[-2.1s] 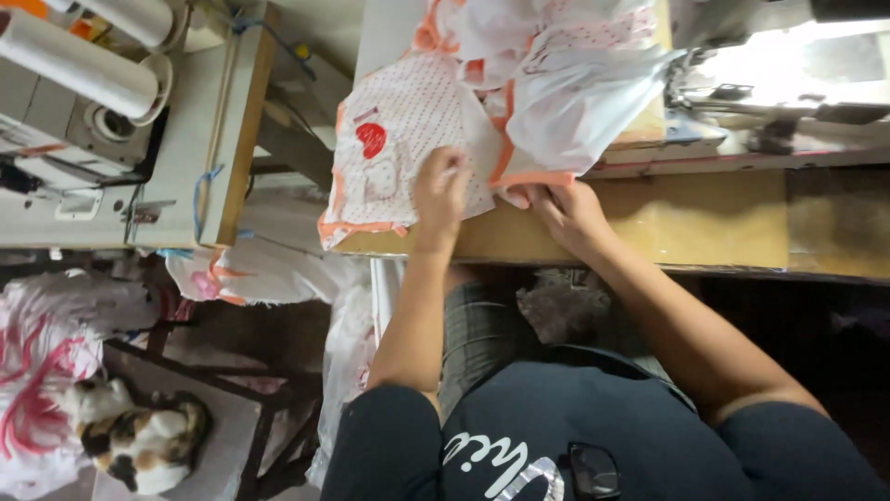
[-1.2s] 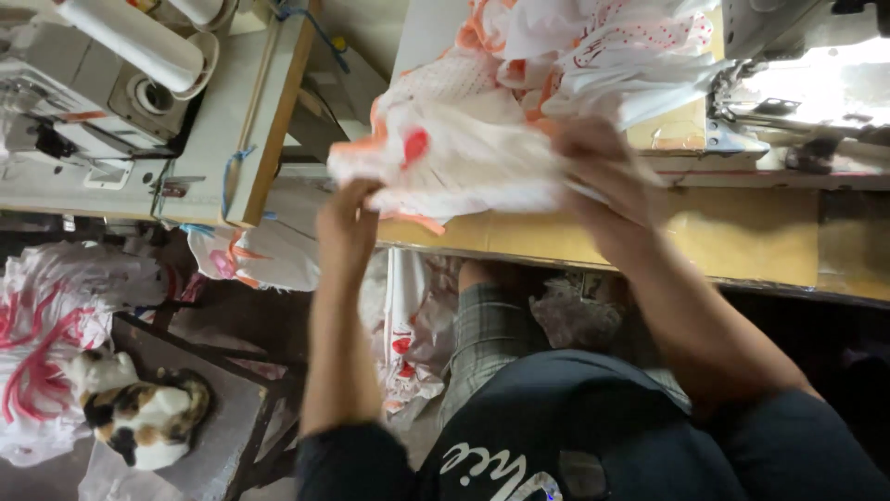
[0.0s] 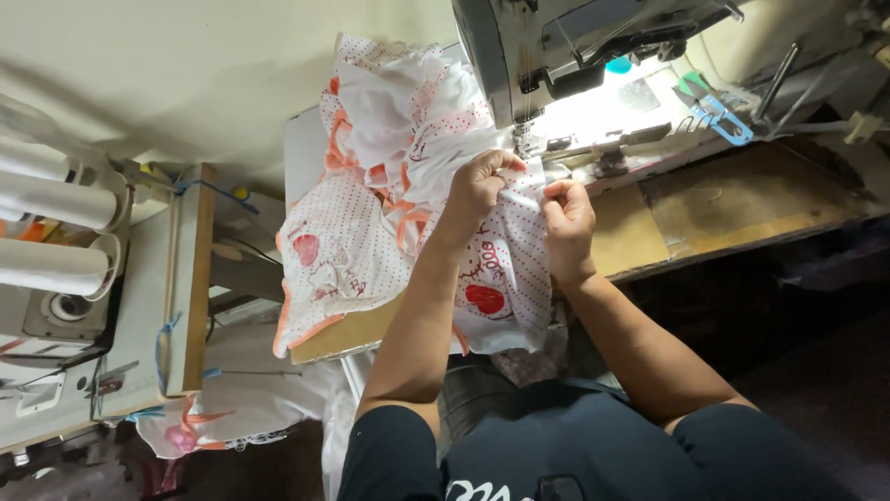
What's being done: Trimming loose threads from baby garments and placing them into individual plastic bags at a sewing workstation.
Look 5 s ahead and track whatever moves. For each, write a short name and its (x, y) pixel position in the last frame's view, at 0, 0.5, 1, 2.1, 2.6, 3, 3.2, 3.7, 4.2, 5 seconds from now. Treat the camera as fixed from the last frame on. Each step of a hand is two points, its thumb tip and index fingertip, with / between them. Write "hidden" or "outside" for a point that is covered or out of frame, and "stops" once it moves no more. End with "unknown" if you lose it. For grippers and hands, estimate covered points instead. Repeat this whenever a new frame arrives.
white dotted baby shirt with orange trim and red heart: (501, 264) (503, 267) (501, 267) (500, 258) (487, 222) (493, 225) (492, 226) (508, 246) (510, 241) (504, 228)
left hand: (500, 184)/(525, 170) (513, 176)/(522, 174) (543, 196)/(525, 156) (433, 241)/(452, 200) (420, 170)/(432, 138) (458, 347)/(472, 337) (486, 301)/(498, 274) (474, 312)/(495, 290) (469, 315)/(489, 293) (467, 261)/(475, 234)
right hand: (546, 201)/(545, 194) (539, 201)/(534, 214) (539, 187)/(532, 210) (550, 212)/(544, 224) (546, 200)/(543, 213) (551, 218)/(551, 206) (554, 229)/(557, 205) (565, 230)/(573, 213) (570, 226)/(556, 231) (562, 204)/(565, 197)

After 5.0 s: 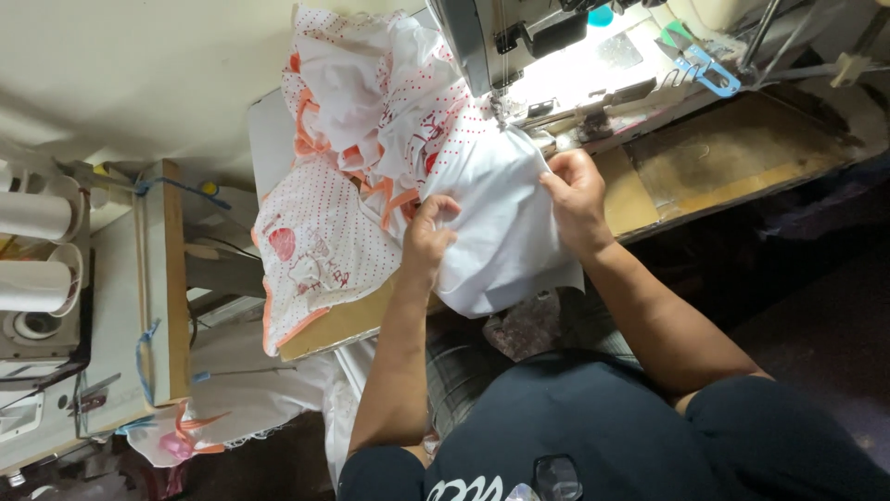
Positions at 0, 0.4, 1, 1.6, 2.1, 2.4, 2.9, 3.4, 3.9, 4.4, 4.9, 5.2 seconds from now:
white dotted baby shirt with orange trim and red heart: (487, 202) (487, 199) (487, 207) (488, 201) (488, 203) (492, 204) (481, 197) (480, 187) (480, 176) (456, 157) (419, 146) (429, 172)
left hand: (451, 239)/(457, 211) (448, 247)/(456, 217) (492, 116)/(483, 87) (481, 116)/(467, 89) (465, 279)/(467, 230) (471, 289)/(488, 252) (441, 258)/(463, 221) (428, 220)/(457, 184) (490, 186)/(488, 161) (524, 182)/(524, 155) (455, 150)/(464, 127) (395, 244)/(396, 233)
right hand: (545, 172)/(547, 165) (558, 171)/(543, 172) (532, 185)/(550, 208) (537, 184)/(534, 196) (560, 209)/(561, 190) (553, 188)/(542, 197) (539, 183)/(538, 196) (544, 174)/(555, 158) (536, 181)/(532, 194) (530, 160)/(527, 182) (531, 188)/(533, 203) (491, 237)/(488, 236)

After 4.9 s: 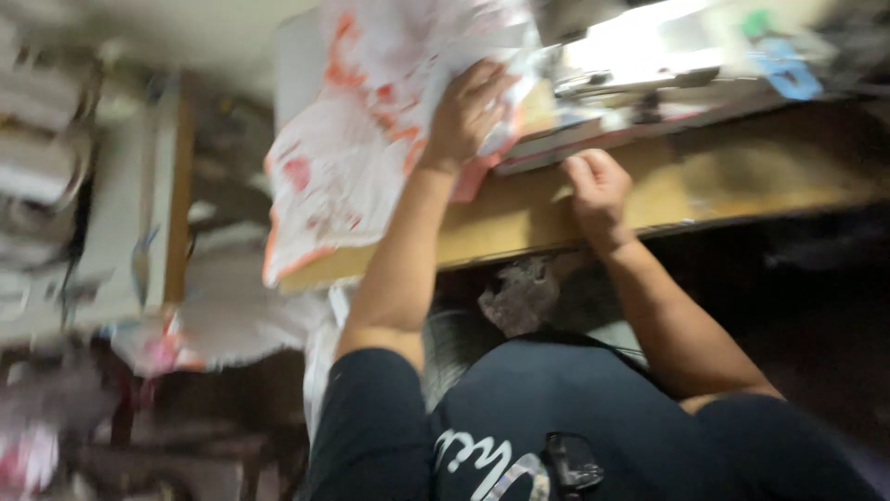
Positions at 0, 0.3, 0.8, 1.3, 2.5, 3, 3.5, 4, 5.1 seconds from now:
white dotted baby shirt with orange trim and red heart: (466, 90) (472, 120) (464, 82) (443, 90) stops
white dotted baby shirt with orange trim and red heart: (331, 181) (331, 181) (335, 179) (320, 185) (323, 197) (494, 276) (528, 211) (529, 215) (527, 178)
left hand: (502, 103)/(517, 79) (420, 191)/(425, 180) (398, 217)/(397, 212) (372, 228)/(364, 223) (387, 255)/(372, 228) (363, 254)/(377, 264) (546, 113)/(547, 83) (530, 106)/(554, 105) (502, 203)/(515, 181)
right hand: (572, 159)/(570, 174) (519, 202)/(517, 200) (415, 154)/(407, 146) (379, 217)/(367, 210) (368, 227)/(396, 229) (566, 172)/(573, 164) (562, 137)/(574, 113) (559, 143)/(551, 156) (568, 146)/(562, 160)

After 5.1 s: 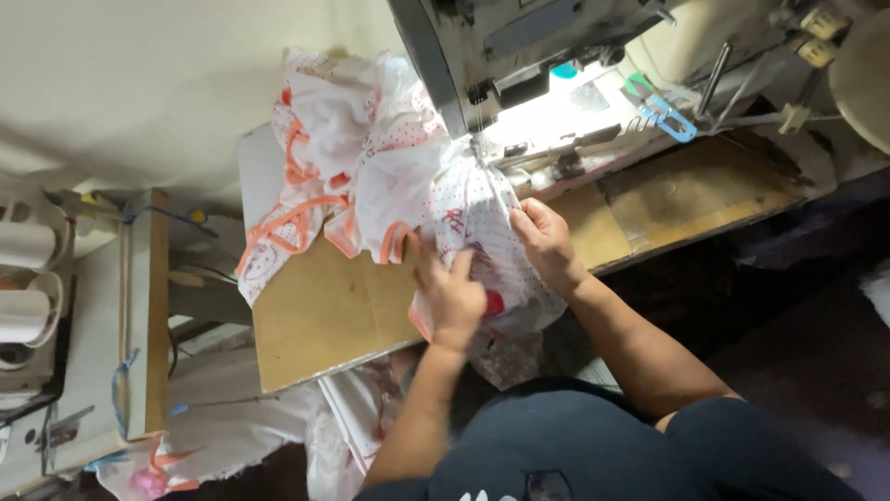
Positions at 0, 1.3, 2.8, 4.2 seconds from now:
white dotted baby shirt with orange trim and red heart: (484, 244) (462, 238) (476, 231) (440, 193)
left hand: (463, 271)/(471, 250) (471, 287)/(473, 266) (438, 304)/(473, 272) (500, 219)/(504, 194)

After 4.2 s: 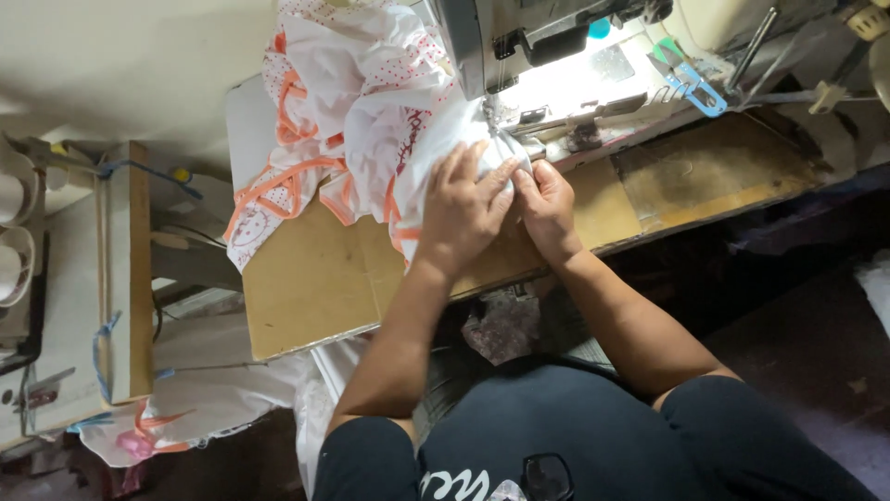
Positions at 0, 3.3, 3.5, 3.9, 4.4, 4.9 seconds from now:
white dotted baby shirt with orange trim and red heart: (448, 160) (305, 312) stops
large translucent plastic bag: (317, 404) (217, 451) (210, 465) (270, 494) (278, 441) (288, 474)
left hand: (510, 192)/(515, 164) (39, 485)/(42, 452) (111, 480)/(99, 451) (356, 492)/(345, 497) (290, 362)/(303, 357) (371, 446)/(370, 446)
right hand: (519, 172)/(514, 187) (295, 492)/(313, 484) (309, 500)/(319, 481) outside outside outside/(315, 491)

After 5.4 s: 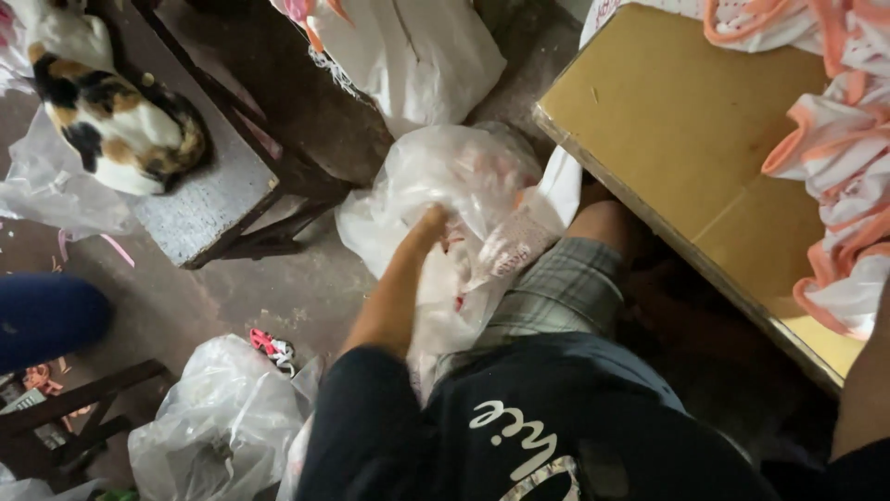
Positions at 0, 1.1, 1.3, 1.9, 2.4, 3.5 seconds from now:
bunch of white and orange baby garments: (827, 97) (827, 97) (827, 97) (827, 97) (827, 97) (635, 205)
large translucent plastic bag: (445, 230) (474, 210) (426, 189) (405, 186) (415, 164) (382, 202)
left hand: (464, 220)/(454, 206) (418, 209)/(416, 185) (362, 242)/(360, 179) (369, 277)/(349, 206) (365, 268)/(343, 191) (358, 292)/(337, 228)
right hand: (599, 335)/(595, 321) (557, 266)/(571, 241) (523, 244)/(545, 218) (444, 240)/(433, 224) (762, 123)/(728, 76) (656, 140)/(662, 123)

